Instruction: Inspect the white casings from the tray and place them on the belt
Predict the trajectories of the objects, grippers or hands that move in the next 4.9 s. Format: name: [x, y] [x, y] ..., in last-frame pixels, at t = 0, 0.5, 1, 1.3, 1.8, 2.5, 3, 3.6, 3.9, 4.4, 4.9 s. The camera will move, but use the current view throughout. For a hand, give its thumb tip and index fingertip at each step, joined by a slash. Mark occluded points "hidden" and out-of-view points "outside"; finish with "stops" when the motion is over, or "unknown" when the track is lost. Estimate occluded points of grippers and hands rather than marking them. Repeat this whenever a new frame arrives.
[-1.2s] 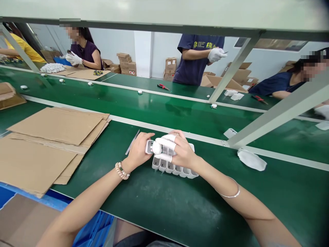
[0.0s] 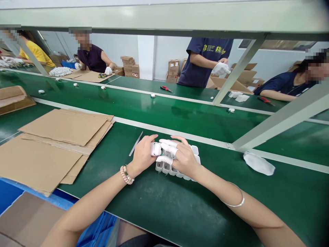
white plastic casing: [154, 149] [159, 149] [170, 150] [176, 151] [179, 150] [190, 152] [192, 153] [201, 156] [199, 158] stops
white-wrapped circuit module: [157, 149] [154, 148] [154, 151] [154, 154] [153, 152] [156, 154] [157, 156] [158, 154] [160, 155] [161, 157] [161, 158]
left hand: [156, 148]/[157, 136] [153, 147]/[154, 135] [158, 147]/[157, 137] [160, 149]/[158, 141] [159, 150]/[154, 135] [166, 158]/[161, 132] [167, 160]/[161, 129] [169, 162]/[158, 128] [170, 164]/[160, 131] [170, 166]/[164, 134] [171, 167]/[165, 134]
right hand: [160, 157]/[158, 146] [158, 164]/[155, 150] [158, 166]/[154, 152] [157, 167]/[154, 155] [160, 163]/[155, 149] [161, 164]/[152, 155] [161, 169]/[153, 156] [168, 147]/[164, 144] [166, 152]/[160, 153] stops

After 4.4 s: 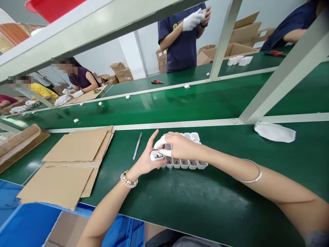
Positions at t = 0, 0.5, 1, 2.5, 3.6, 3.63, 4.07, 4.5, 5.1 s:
white plastic casing: [157, 156] [155, 156] [155, 158] [213, 103] [218, 101] stops
white-wrapped circuit module: [157, 155] [157, 155] [158, 157] [197, 110] hidden hidden hidden hidden hidden
metal tweezers: [137, 146] [137, 146] [137, 146] hidden hidden hidden [138, 136] stops
left hand: [167, 161]/[156, 131] [168, 162]/[157, 131] [167, 162]/[157, 131] [150, 138]/[141, 126] [147, 139]/[145, 131] [147, 139]/[145, 131] [141, 141]/[139, 135] [137, 141]/[136, 144] [139, 141]/[138, 142]
right hand: [161, 150]/[156, 151] [160, 149]/[155, 150] [159, 150]/[157, 151] [194, 111]/[197, 112] [193, 111]/[197, 114] [193, 111]/[197, 114] [207, 126]/[205, 129] [201, 134]/[199, 135] [201, 134]/[199, 136]

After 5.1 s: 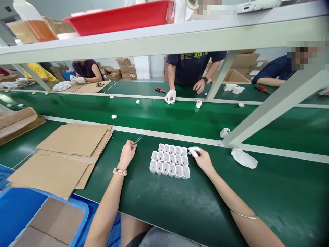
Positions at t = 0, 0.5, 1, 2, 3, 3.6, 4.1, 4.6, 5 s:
metal tweezers: [137, 141] [135, 139] [134, 138] [135, 138] [138, 138] [140, 138] [143, 140] [144, 146] [144, 146]
left hand: [136, 145]/[135, 145] [134, 143]/[133, 141] [132, 139]/[132, 139] [136, 140]/[137, 136] [137, 142]/[136, 147] [137, 141]/[138, 146] [137, 143]/[134, 151] [139, 144]/[135, 151] [155, 156]/[156, 157]
right hand: [189, 149]/[188, 150] [190, 150]/[188, 150] [190, 150]/[188, 150] [190, 151]/[188, 151] [189, 151]/[188, 151] [189, 150]/[188, 151] [190, 150]/[201, 160] [190, 150]/[204, 160] [191, 148]/[197, 160]

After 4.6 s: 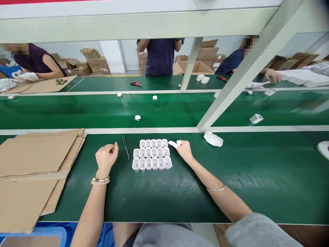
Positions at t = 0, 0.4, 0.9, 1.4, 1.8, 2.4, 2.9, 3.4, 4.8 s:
white plastic casing: [136, 153] [136, 153] [136, 154] [129, 149] [122, 138] [130, 140] [131, 141] [133, 141] [166, 118]
white-wrapped circuit module: [137, 117] [137, 117] [137, 117] [145, 122] [123, 134] [140, 137] [141, 139] [139, 138] [167, 118]
left hand: [117, 145]/[115, 154] [135, 154]/[138, 155] [132, 154]/[133, 161] [130, 153]/[129, 154] [126, 145]/[122, 139] [133, 146]/[136, 131] [133, 146]/[139, 132] [136, 146]/[138, 132] [137, 131]/[134, 118]
right hand: [169, 142]/[183, 148] [171, 139]/[177, 149] [163, 126]/[162, 125] [151, 119]/[152, 116] [146, 131]/[145, 118] [147, 144]/[143, 127] [147, 145]/[141, 128] [146, 144]/[144, 124] [167, 120]/[167, 118]

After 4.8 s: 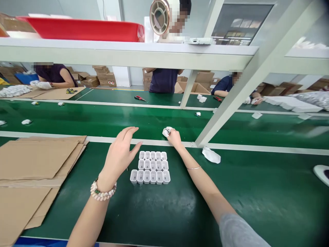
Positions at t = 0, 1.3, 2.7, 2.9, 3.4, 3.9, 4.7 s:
white plastic casing: [167, 132] [221, 137] stops
left hand: [140, 142]/[138, 129] [164, 159]/[164, 159] [161, 155]/[162, 155] [160, 155]/[161, 154] [157, 155]/[155, 152] [159, 159]/[154, 157] [162, 167]/[153, 167]
right hand: [167, 133]/[167, 132] [148, 155]/[141, 140] [151, 151]/[155, 152] [153, 153]/[158, 152] [152, 148]/[158, 152] [146, 145]/[146, 131] [142, 150]/[140, 141]

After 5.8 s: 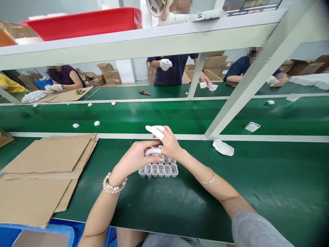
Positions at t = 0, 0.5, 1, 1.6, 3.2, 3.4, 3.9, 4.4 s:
metal tweezers: [131, 143] [131, 143] [133, 147] [125, 153] stops
white plastic casing: [142, 172] [142, 172] [142, 172] [142, 172] [134, 169] [132, 169] [126, 158] [123, 152]
white-wrapped circuit module: [97, 123] [97, 123] [97, 123] [97, 123] [97, 123] [97, 123] [97, 123] [116, 132]
left hand: [164, 159]/[164, 146] [146, 147]/[144, 136] [140, 154]/[140, 158] [139, 176]/[141, 162] [142, 180]/[143, 167] [142, 178]/[142, 167] [138, 162]/[134, 155] [134, 154]/[129, 146]
right hand: [145, 150]/[145, 127] [152, 141]/[145, 137] [168, 127]/[164, 126] [165, 131]/[164, 129] [131, 125]/[132, 123] [127, 124]/[128, 122] [135, 125]/[135, 123] [136, 131]/[136, 126]

